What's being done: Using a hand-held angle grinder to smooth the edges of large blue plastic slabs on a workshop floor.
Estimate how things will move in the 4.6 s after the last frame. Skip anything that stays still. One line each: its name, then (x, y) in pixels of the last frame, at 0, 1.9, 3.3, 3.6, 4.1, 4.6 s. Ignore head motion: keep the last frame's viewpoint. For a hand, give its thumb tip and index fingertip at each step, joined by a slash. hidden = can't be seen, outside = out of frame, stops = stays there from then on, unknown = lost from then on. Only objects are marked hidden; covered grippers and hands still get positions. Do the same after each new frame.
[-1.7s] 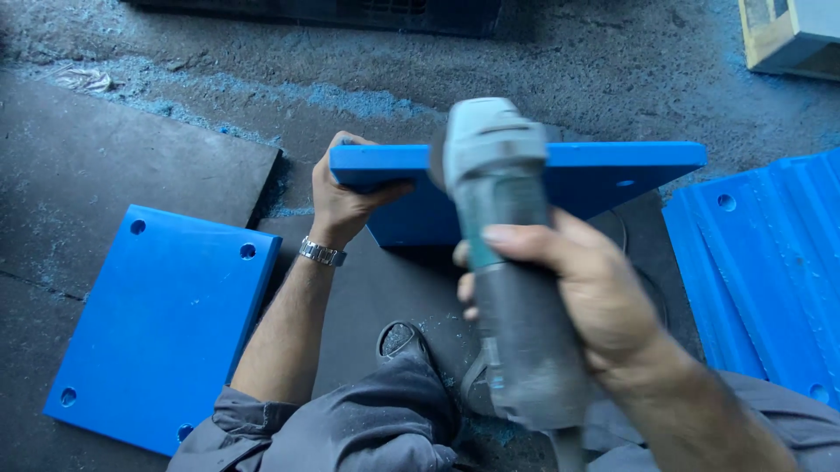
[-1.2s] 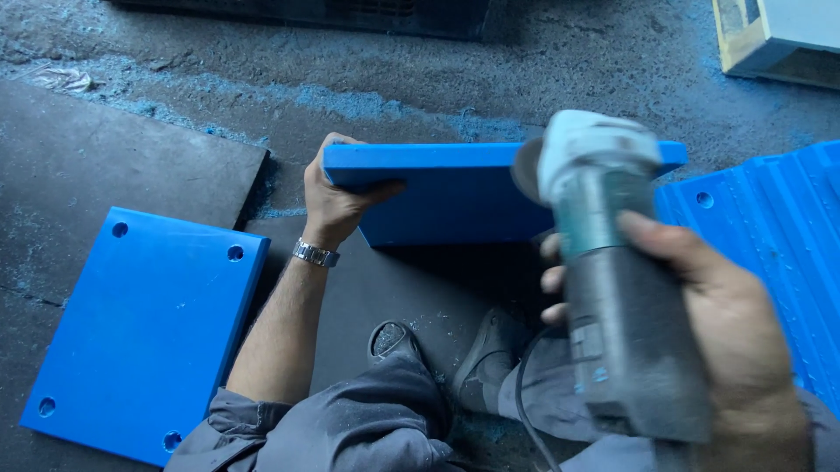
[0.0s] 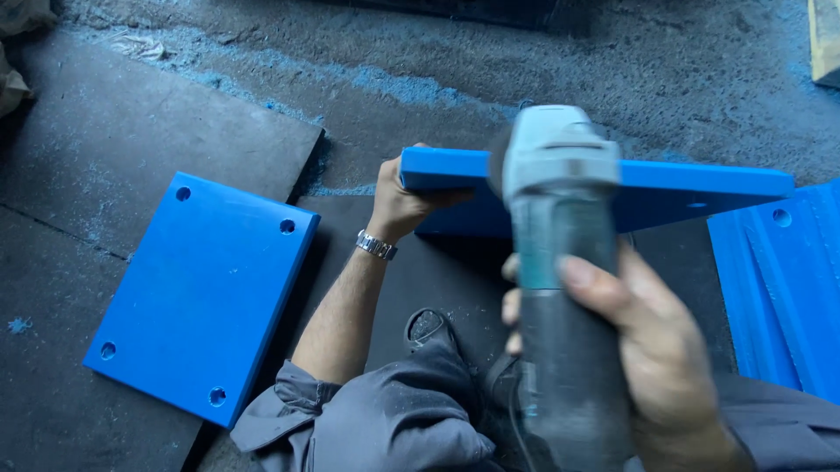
teal and grey angle grinder: (564, 282) outside (682, 340) (676, 346) (698, 361) (658, 325)
blue plastic slab with corner holes: (591, 197) (568, 171) (628, 175) (620, 169) (618, 162) (488, 153)
left hand: (460, 198)/(448, 172) (438, 104)/(410, 111) (823, 166)/(770, 141) (810, 163)/(771, 140) (792, 155)/(777, 121) (501, 131)/(482, 91)
right hand: (575, 267)/(534, 251) outside (666, 360)/(710, 343) (659, 363)/(704, 362) (679, 377)/(733, 384) (623, 265)/(625, 260)

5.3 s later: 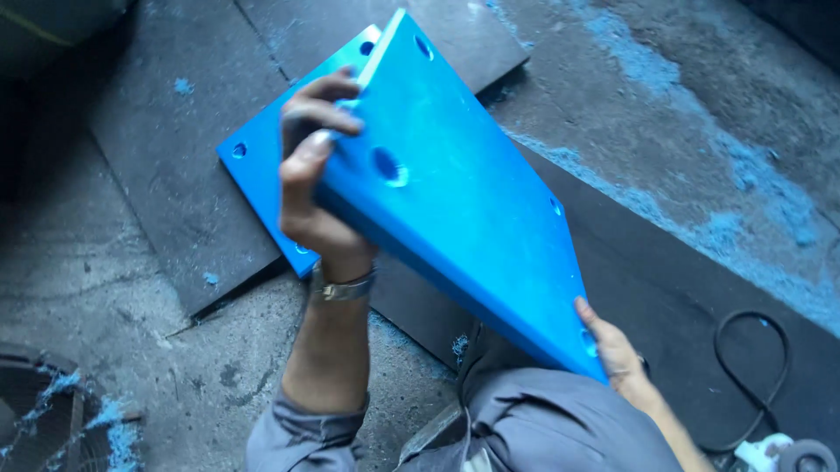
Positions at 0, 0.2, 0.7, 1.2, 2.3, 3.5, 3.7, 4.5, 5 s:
blue plastic slab with corner holes: (466, 203) (403, 218) (376, 202) (331, 141) (338, 128) (422, 144) stops
left hand: (319, 169)/(342, 144) (248, 212)/(239, 192) (286, 294)/(286, 298) (360, 249)/(316, 220) (368, 212)/(379, 174) outside outside outside outside
right hand: (585, 307)/(560, 321) (536, 305)/(535, 315) (486, 217)/(506, 207) (506, 244)/(515, 239) (512, 271)/(520, 272) outside outside outside outside

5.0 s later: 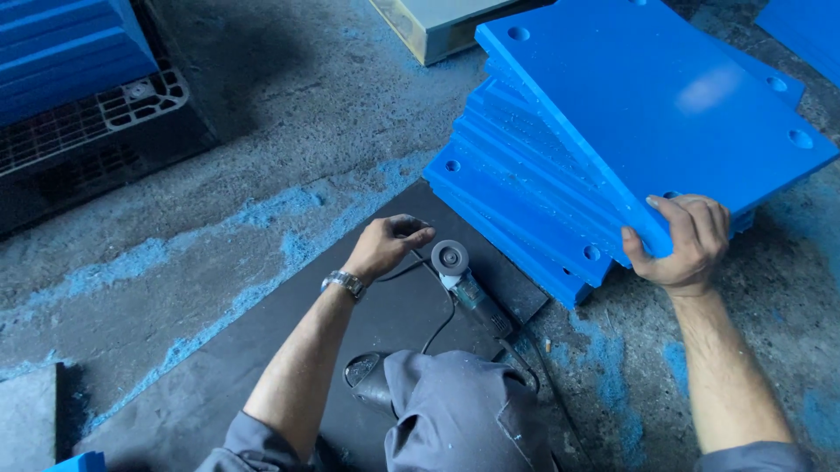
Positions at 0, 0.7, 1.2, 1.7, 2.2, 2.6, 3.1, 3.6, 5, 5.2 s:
teal and grey angle grinder: (471, 292) (471, 292) (471, 292) (471, 292) (471, 292) (471, 292) (471, 292) (485, 281) (436, 184) (445, 179)
blue plastic slab with corner holes: (663, 105) (630, 158) (493, 155) (229, 262) (176, 296) (221, 260) (237, 261) (270, 239) (256, 251) (259, 250)
left hand: (430, 236)/(424, 231) (410, 202)/(414, 207) (308, 168)/(354, 149) outside/(11, 342) outside/(9, 380) (42, 311)/(48, 310) (261, 250)/(235, 228) (263, 254)/(229, 241) (267, 261)/(234, 244) (268, 262)/(236, 245)
right hand: (622, 228)/(653, 201) (619, 269)/(648, 253) unknown

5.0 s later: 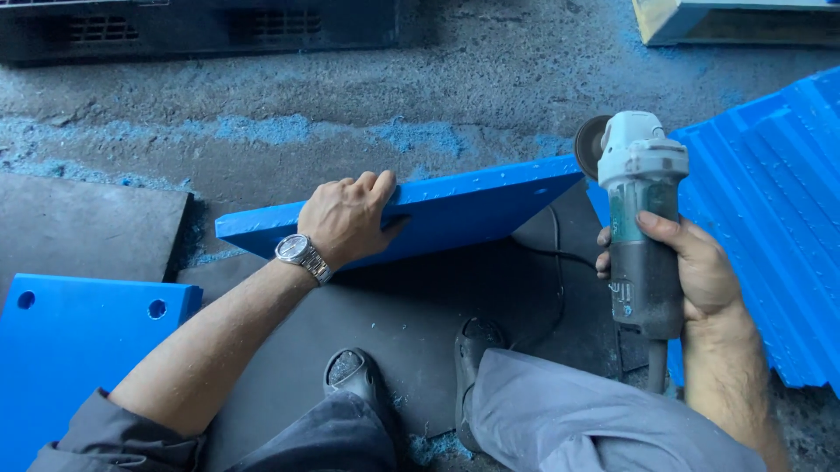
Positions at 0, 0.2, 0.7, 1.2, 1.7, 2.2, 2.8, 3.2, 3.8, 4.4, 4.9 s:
teal and grey angle grinder: (644, 229) (657, 227) (661, 227) (650, 229) (601, 234) (541, 239) (498, 240) (513, 232) (504, 233) (514, 232) (355, 251)
blue plastic slab with corner holes: (407, 216) (408, 216) (408, 217) (409, 216) (416, 219) (417, 217) (410, 216) (375, 220) (366, 220) (360, 220) (375, 218)
left hand: (404, 225)/(379, 194) (402, 225)/(379, 195) (403, 225)/(381, 193) (401, 225)/(381, 192) (399, 219)/(376, 191) (390, 220)/(368, 192) (289, 241)/(246, 210) (256, 240)/(228, 215) (255, 241)/(232, 222) stops
right hand: (648, 216)/(617, 212) (665, 208)/(628, 211) (662, 207)/(633, 208) (650, 212)/(619, 214) (600, 223)/(576, 226) (542, 223)/(525, 227) (496, 227)/(481, 229) (506, 212)/(490, 215) (493, 221)/(478, 225) (501, 221)/(486, 223) (333, 253)/(338, 248)

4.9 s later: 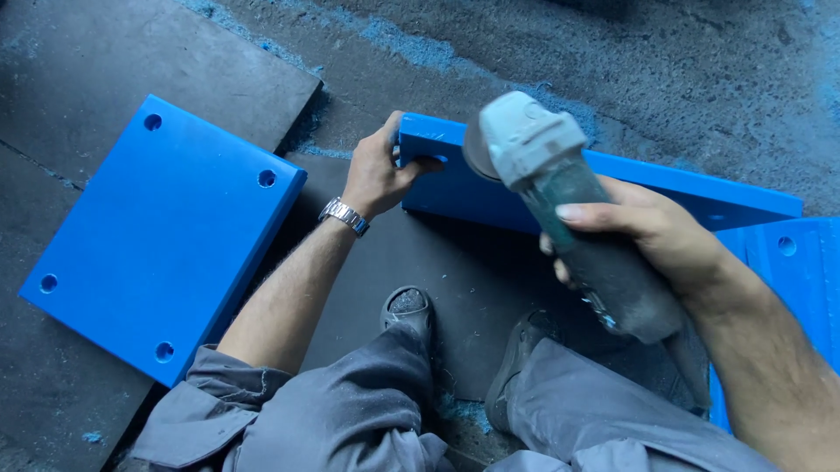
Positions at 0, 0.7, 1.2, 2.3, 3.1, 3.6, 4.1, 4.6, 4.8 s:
teal and grey angle grinder: (577, 220) (548, 210) (587, 230) (498, 250) (717, 316) outside outside outside outside
blue plastic slab with corner holes: (571, 190) (557, 204) (556, 202) (570, 191) (552, 196) (558, 193) (595, 198) (576, 192) (596, 183)
left hand: (431, 164)/(419, 134) (431, 166)/(419, 131) (430, 167)/(419, 130) (428, 161)/(414, 134) (427, 168)/(410, 134) (428, 168)/(413, 142) (549, 202)/(554, 150) (769, 202)/(788, 186) (779, 196)/(798, 142)
right hand: (575, 215)/(551, 209) (534, 194)/(518, 194) (579, 219)/(561, 219) (518, 213)/(483, 218) (757, 299)/(698, 281) outside/(828, 294) outside outside outside

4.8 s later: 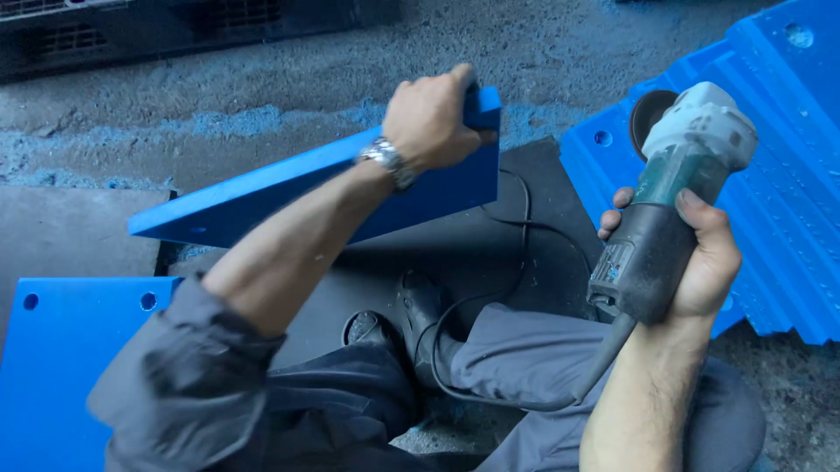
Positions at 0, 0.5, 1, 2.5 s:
teal and grey angle grinder: (669, 203) (651, 216) (568, 223) (594, 197)
blue plastic slab with corner holes: (348, 190) (331, 176) (295, 197) (340, 196)
left hand: (478, 132)/(462, 89) (172, 178)/(175, 153) (117, 206)/(136, 200) (238, 214)/(226, 189)
right hand: (692, 196)/(650, 178) (672, 231)/(631, 203) (590, 227)/(549, 206) (606, 178)/(565, 171)

